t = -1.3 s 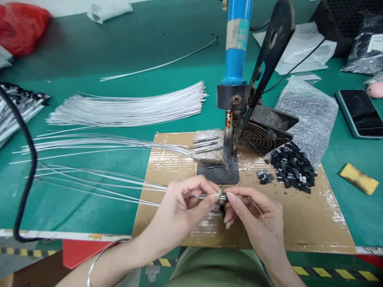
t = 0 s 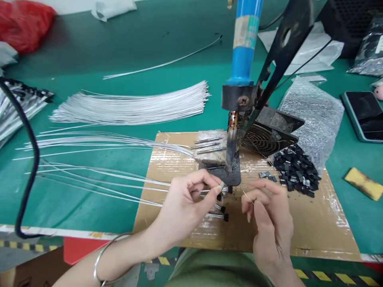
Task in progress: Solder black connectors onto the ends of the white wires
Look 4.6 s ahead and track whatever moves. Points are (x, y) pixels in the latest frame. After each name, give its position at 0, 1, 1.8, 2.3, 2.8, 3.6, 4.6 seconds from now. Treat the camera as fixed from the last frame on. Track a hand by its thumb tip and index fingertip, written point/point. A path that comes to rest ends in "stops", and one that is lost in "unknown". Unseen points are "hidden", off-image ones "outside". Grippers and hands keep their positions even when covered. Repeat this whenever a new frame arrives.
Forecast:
pair of white wires: (130, 175) (132, 170) (132, 168) (131, 168) (130, 167) stops
small black connector: (230, 189) (229, 178) stops
left hand: (223, 189)/(220, 196) (221, 176)/(221, 184) stops
right hand: (257, 197)/(249, 192) (241, 188)/(244, 202) (242, 186)/(244, 200) stops

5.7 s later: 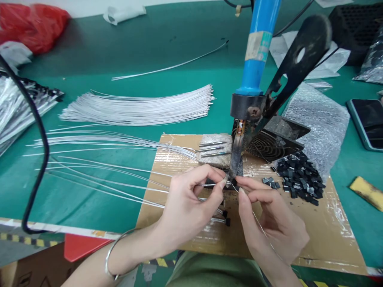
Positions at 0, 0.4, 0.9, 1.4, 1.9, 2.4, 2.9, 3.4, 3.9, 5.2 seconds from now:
thin solder wire: (261, 227) (260, 228) (259, 228) (258, 228) (258, 229) (258, 229) (309, 213) (323, 216) (319, 215) (262, 239)
pair of white wires: (135, 170) (136, 169) (135, 169) (134, 169) (134, 169) (133, 169) (130, 181) (123, 185) stops
small black connector: (233, 183) (234, 183) (233, 184) (233, 184) (233, 185) (233, 184) (224, 205) (221, 200) stops
left hand: (223, 182)/(228, 189) (223, 182)/(228, 191) (223, 183)/(228, 191) (222, 183)/(227, 190) (222, 183)/(227, 190) (222, 183)/(227, 191) (211, 201)/(217, 207) (167, 154)/(175, 157) (159, 156)/(169, 159) unknown
right hand: (241, 194)/(242, 203) (241, 194)/(241, 202) (238, 194)/(239, 198) (238, 194)/(239, 199) (238, 193)/(239, 197) (238, 193)/(239, 198) (316, 198)/(299, 198) (321, 198)/(302, 199) (313, 194)/(297, 197) (218, 210)/(225, 233)

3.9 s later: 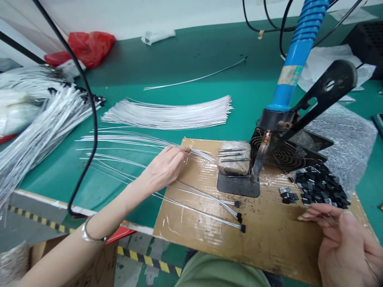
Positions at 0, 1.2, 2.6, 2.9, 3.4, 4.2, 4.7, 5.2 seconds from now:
thin solder wire: (344, 231) (281, 247) (285, 247) (286, 246) (287, 246) (343, 252) (342, 251) (339, 253)
pair of white wires: (150, 147) hidden (158, 188) (161, 188) (161, 188) (164, 176) stops
right hand: (337, 209)/(318, 210) (236, 213)/(242, 236) (243, 217)/(248, 233) (243, 216)/(247, 232) (247, 217)/(250, 231) (296, 197)/(295, 194) (295, 195)/(297, 193) (289, 201)/(289, 197)

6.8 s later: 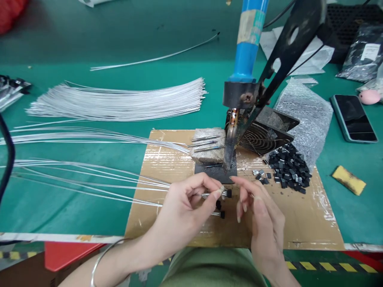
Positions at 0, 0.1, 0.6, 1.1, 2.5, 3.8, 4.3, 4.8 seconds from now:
thin solder wire: (266, 218) (263, 215) (257, 218) (255, 218) (260, 216) (259, 218) stops
pair of white wires: (123, 173) (123, 172) (122, 170) (124, 168) (129, 164) stops
small black connector: (229, 193) (228, 191) (227, 186) (227, 181) (227, 175) stops
left hand: (223, 193)/(221, 200) (221, 191)/(220, 198) (219, 185)/(219, 193) (219, 180)/(219, 187) (217, 173)/(219, 179) stops
right hand: (252, 193)/(233, 182) (257, 196)/(239, 178) (246, 198)/(245, 210) (238, 194)/(241, 205) (238, 187)/(241, 198) (236, 186)/(238, 195) stops

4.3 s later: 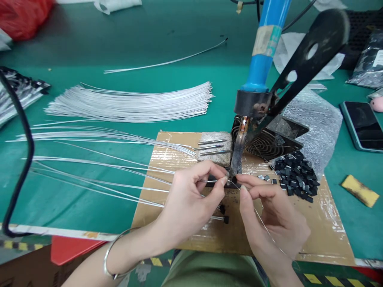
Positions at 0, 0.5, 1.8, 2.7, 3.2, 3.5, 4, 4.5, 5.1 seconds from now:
thin solder wire: (266, 227) (265, 228) (262, 229) (261, 229) (262, 229) (262, 229) (304, 215) (315, 212) (310, 213)
pair of white wires: (139, 165) (138, 165) (137, 165) (135, 165) (134, 166) (134, 166) (133, 176) (121, 181) (121, 181)
small black connector: (234, 180) (234, 181) (234, 182) (233, 182) (233, 182) (233, 182) (228, 197) (227, 206) (227, 206)
left hand: (223, 179)/(226, 185) (224, 180)/(226, 186) (223, 181)/(227, 187) (222, 181)/(226, 188) (221, 181)/(225, 188) (222, 182)/(226, 189) (215, 196)/(220, 202) (168, 160)/(180, 156) (151, 149)/(162, 150)
right hand: (242, 192)/(245, 200) (241, 192)/(244, 199) (239, 190)/(241, 196) (238, 190)/(241, 194) (239, 189)/(239, 192) (238, 190)/(239, 193) (315, 196)/(288, 194) (323, 196)/(293, 191) (312, 193)/(289, 194)

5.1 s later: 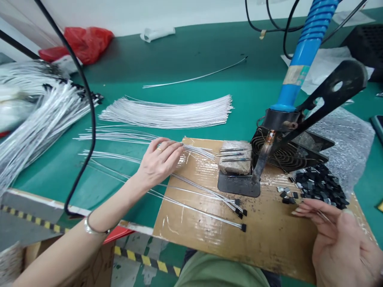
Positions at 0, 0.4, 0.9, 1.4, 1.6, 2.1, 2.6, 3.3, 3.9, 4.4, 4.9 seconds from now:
thin solder wire: (337, 230) (335, 232) (271, 239) (285, 248) (333, 244) (326, 250) (324, 246) (332, 247) (314, 242) (295, 237) (289, 238)
pair of white wires: (150, 143) (155, 155) (169, 175) (165, 174) (157, 170) (159, 168) (161, 167) (164, 167) (166, 166) (169, 174) (171, 174)
small black connector: hidden hidden hidden (286, 200) (286, 200) (286, 200) (291, 197) (288, 208) (271, 202) (256, 210) (255, 210)
left hand: (178, 152)/(186, 153) (179, 165)/(188, 167) (193, 210)/(205, 203) (225, 209)/(224, 220) (230, 205)/(227, 215) (233, 205)/(229, 215) (236, 204)/(234, 209) (240, 201)/(236, 207) (240, 199)/(235, 207) (248, 206)/(242, 216) (251, 207)/(246, 217)
right hand: (339, 209)/(312, 208) (337, 215)/(301, 209) (229, 210)/(232, 229) (248, 213)/(244, 224) (285, 199)/(286, 199) (285, 202)/(289, 198) (291, 202)/(294, 201) (287, 203)/(285, 200) (272, 202)/(270, 203) (256, 202)/(254, 208) (254, 202)/(252, 209)

